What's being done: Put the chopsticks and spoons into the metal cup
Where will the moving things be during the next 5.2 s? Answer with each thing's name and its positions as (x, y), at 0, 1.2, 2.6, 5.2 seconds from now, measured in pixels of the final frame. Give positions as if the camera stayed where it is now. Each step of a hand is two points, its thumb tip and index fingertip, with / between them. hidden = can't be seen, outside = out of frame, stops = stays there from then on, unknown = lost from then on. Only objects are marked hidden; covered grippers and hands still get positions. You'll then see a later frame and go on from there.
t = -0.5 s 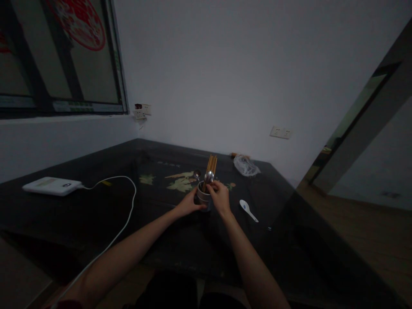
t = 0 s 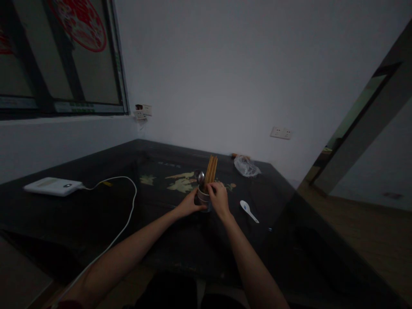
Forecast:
shiny metal spoon: (202, 179) (204, 180) (211, 180) (213, 181)
left hand: (207, 208)/(205, 188) (207, 208)/(205, 187) (207, 209)/(205, 186) (246, 206)/(240, 201)
right hand: (208, 185)/(205, 187) (208, 185)/(206, 180) (219, 182)/(217, 175) unknown

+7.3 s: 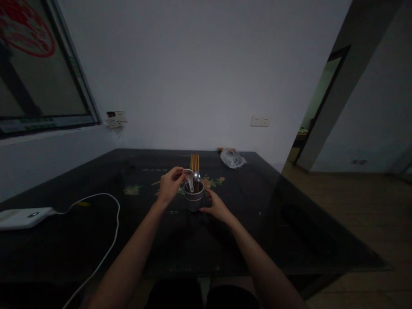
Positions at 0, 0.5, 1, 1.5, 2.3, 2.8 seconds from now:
white ceramic soup spoon: (190, 179) (192, 184) (192, 185) (192, 187) stops
left hand: (186, 173)/(184, 171) (190, 178)/(191, 179) (191, 180)/(189, 183) (191, 181)/(191, 178) (180, 188)/(185, 185) (184, 191)/(191, 191)

